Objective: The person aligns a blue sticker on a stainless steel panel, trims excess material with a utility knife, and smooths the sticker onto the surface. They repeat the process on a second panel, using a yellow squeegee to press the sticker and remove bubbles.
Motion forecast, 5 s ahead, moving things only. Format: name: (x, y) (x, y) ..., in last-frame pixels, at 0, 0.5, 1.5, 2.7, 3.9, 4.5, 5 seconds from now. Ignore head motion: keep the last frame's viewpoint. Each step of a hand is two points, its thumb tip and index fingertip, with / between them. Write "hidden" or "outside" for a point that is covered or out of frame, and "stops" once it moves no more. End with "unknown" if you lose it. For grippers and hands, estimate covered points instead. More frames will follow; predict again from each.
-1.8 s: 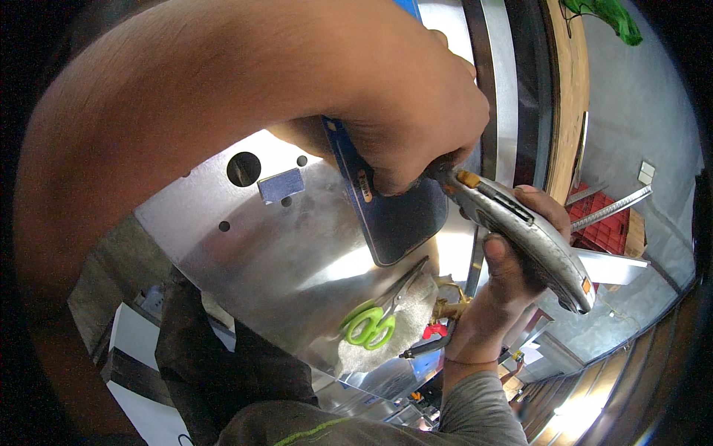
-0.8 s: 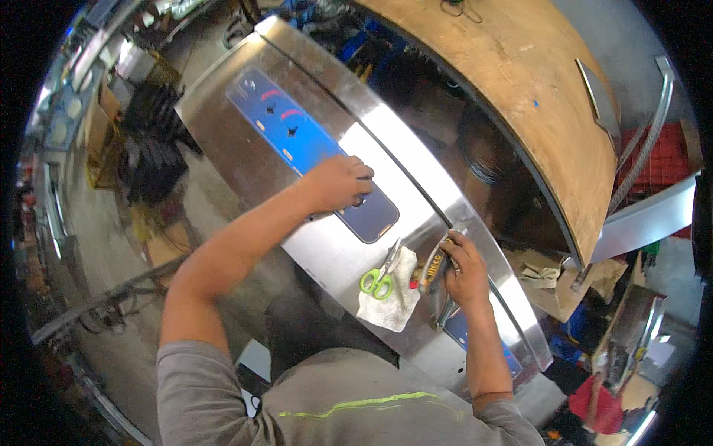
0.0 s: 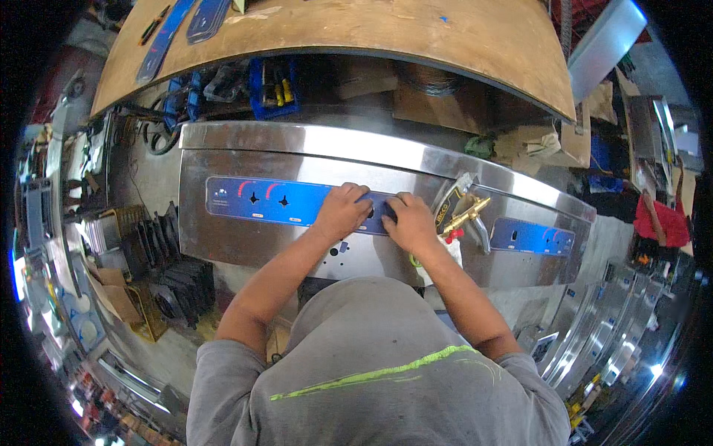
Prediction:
long blue control panel sticker: (306, 204) (305, 205) (303, 202) (293, 202) stops
left hand: (367, 213)/(368, 204) (363, 212)/(367, 199) (361, 224)/(361, 189) (236, 204)/(231, 175) (239, 204)/(234, 174) (240, 202)/(234, 172) (229, 198)/(222, 171)
right hand: (389, 217)/(394, 202) (375, 211)/(388, 203) (394, 205)/(402, 191) (308, 210)/(314, 180) (284, 204)/(288, 174) (300, 214)/(302, 179) (297, 210)/(305, 176)

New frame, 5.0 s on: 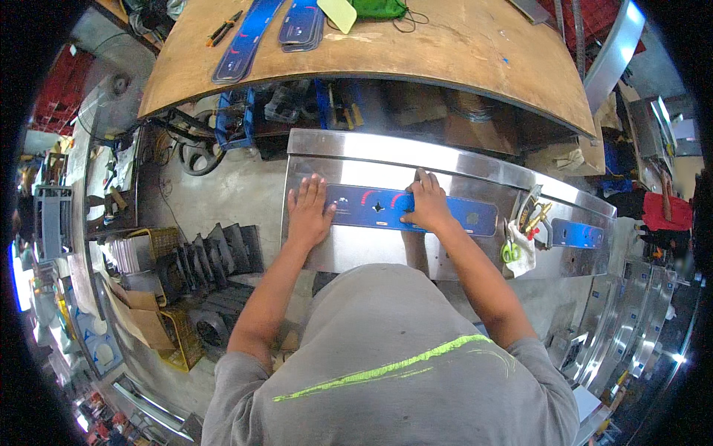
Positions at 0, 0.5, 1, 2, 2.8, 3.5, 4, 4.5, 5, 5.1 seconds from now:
long blue control panel sticker: (402, 210) (401, 214) (394, 210) (392, 215) (391, 225) (381, 244) (386, 230) (387, 229) (395, 217) (397, 216)
yellow backing paper strip: hidden hidden hidden hidden hidden (332, 222) (337, 212) (326, 200) (348, 193) (350, 192)
left hand: (334, 210)/(326, 183) (326, 210)/(325, 186) (331, 208)/(329, 186) (331, 209)/(318, 184) (326, 211)/(316, 184) (318, 214)/(309, 187) (325, 216)/(310, 186) (325, 216)/(314, 185) (332, 214)/(321, 185) (332, 214)/(323, 186)
right hand: (404, 221)/(411, 190) (373, 199)/(377, 190) (349, 191)/(344, 182) (341, 198)/(330, 193) (331, 208)/(327, 202) (327, 212)/(331, 203) (329, 206)/(328, 202) (322, 202)/(327, 199) (351, 196)/(352, 196) (355, 197)/(355, 198)

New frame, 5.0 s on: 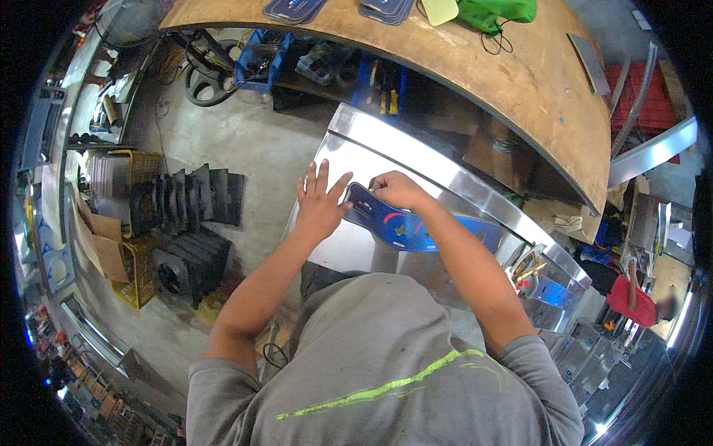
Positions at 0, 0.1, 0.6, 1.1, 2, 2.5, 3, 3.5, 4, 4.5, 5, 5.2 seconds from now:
yellow backing paper strip: (371, 190) (372, 190) (370, 189) hidden hidden (456, 212) (458, 215) (462, 215) (432, 201) (438, 202) (435, 203) (446, 206)
left hand: (347, 206)/(347, 173) (347, 206)/(349, 174) (347, 204)/(347, 172) (347, 203)/(347, 171) (344, 201)/(348, 171) (343, 201)/(353, 178) (342, 200)/(351, 179) (357, 206)/(361, 177) (354, 210)/(358, 173) (362, 216)/(361, 172) (369, 217)/(370, 180) (377, 211)/(372, 173)
right hand: (374, 195)/(374, 195) (377, 197)/(376, 197) (375, 197)/(368, 194) (394, 213)/(394, 206) (428, 222)/(428, 216) (454, 219)/(454, 213) (462, 210)/(465, 208) (465, 210)/(469, 210) (454, 210)/(457, 207) (456, 209)/(457, 205) (454, 215)/(455, 207) (456, 213)/(464, 203)

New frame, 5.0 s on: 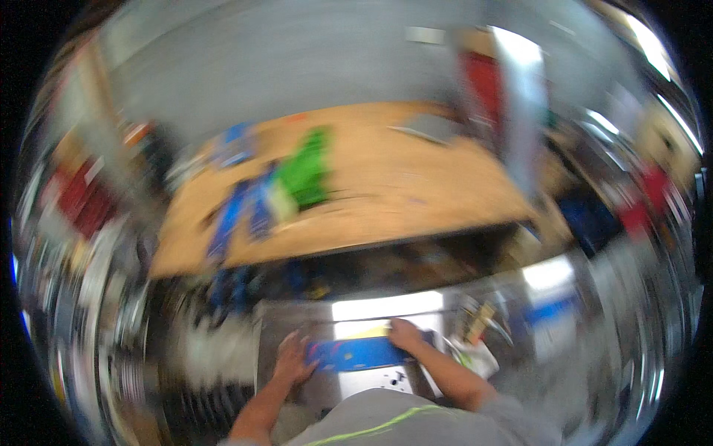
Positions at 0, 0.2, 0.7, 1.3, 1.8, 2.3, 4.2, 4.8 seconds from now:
yellow backing paper strip: (370, 332) (379, 329) (385, 327) (395, 328) (399, 325) (409, 324) (394, 328) (398, 347)
left hand: (317, 362)/(306, 338) (325, 357)/(309, 334) (328, 355)/(313, 332) (335, 357)/(319, 335) (335, 359)/(317, 334) (335, 359)/(317, 334) (351, 360)/(335, 340) (349, 358)/(332, 337)
right hand: (388, 331)/(391, 325) (388, 329)/(393, 318) (396, 326)/(395, 316) (411, 324)/(409, 315) (417, 319)/(414, 312) (429, 316)/(427, 310) (418, 324)/(417, 321) (411, 341)/(417, 332)

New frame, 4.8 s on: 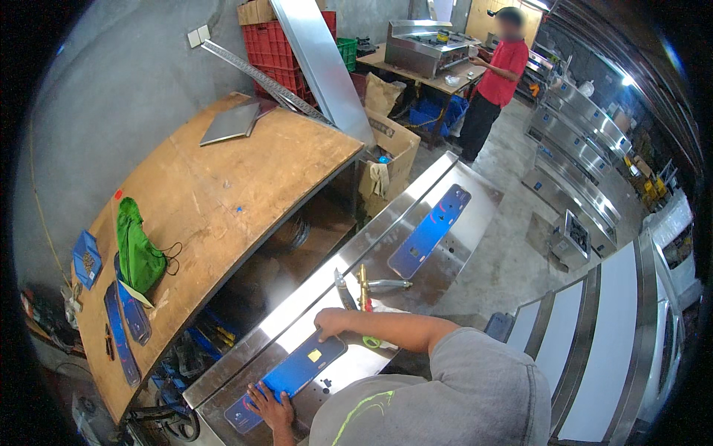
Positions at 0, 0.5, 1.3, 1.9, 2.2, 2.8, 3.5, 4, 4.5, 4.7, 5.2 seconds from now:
yellow backing paper strip: (315, 355) (329, 367) (348, 352) (355, 342) (356, 342) (354, 356) (356, 344) (359, 342) stops
left hand: (285, 392)/(258, 383) (284, 392)/(258, 383) (294, 388)/(263, 380) (294, 386)/(265, 378) (294, 386)/(266, 377) (277, 395)/(245, 394) stops
right hand: (321, 342)/(322, 330) (313, 344)/(321, 334) (326, 332)/(335, 321) (333, 325)/(344, 317) (335, 323)/(345, 313) (326, 334)/(340, 326) (334, 321)/(347, 312) stops

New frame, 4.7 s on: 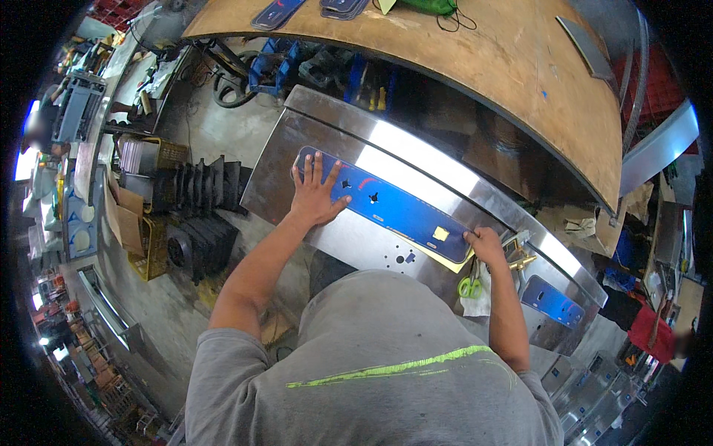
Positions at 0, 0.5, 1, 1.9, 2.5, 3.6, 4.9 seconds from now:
yellow backing paper strip: (448, 263) (451, 264) (450, 264) (449, 263) (446, 261) (488, 257) (519, 291)
left hand: (348, 199)/(337, 161) (350, 198)/(337, 161) (358, 200)/(348, 167) (379, 207)/(385, 180) (381, 211)/(389, 182) (397, 213)/(414, 196) (422, 229)/(439, 213)
right hand: (465, 235)/(473, 243) (467, 234)/(477, 244) (465, 234)/(475, 242) (463, 234)/(473, 241) (460, 234)/(470, 241) (516, 262)/(518, 251) (577, 339)/(582, 331)

